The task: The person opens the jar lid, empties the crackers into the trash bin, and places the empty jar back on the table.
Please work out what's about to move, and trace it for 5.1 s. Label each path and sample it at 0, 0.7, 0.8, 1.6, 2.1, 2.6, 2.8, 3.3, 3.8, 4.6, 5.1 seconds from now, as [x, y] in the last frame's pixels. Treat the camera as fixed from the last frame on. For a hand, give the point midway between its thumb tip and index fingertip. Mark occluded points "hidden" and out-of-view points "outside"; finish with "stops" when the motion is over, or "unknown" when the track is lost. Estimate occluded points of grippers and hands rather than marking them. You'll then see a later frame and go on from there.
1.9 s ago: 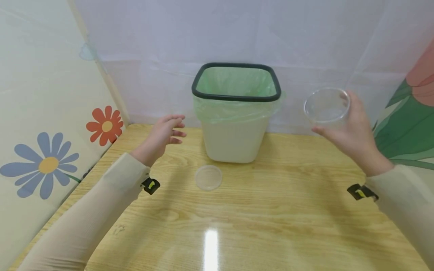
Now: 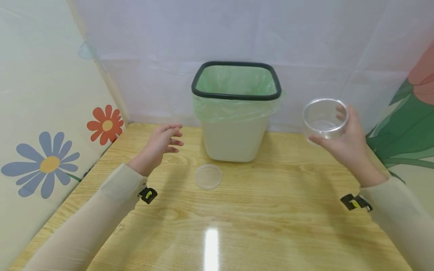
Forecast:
clear plastic jar: [324, 123] [324, 127] [325, 127] [320, 136] [316, 141] [314, 146] [313, 148] [312, 152] [309, 155] [302, 162] hidden
left hand: [173, 126] [173, 129] [172, 130] [173, 133] [173, 134] [172, 137] [173, 137] [173, 142] [174, 143] [175, 148] unknown
right hand: [317, 120] [317, 125] [317, 126] [313, 134] [309, 139] [307, 143] unknown

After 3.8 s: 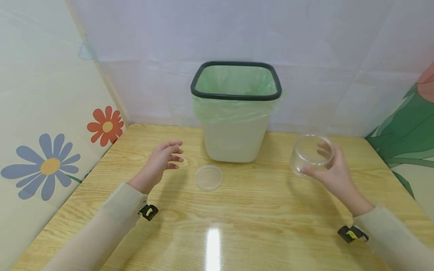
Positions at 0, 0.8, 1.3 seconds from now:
clear plastic jar: [311, 156] [304, 162] hidden
right hand: [305, 154] [298, 161] unknown

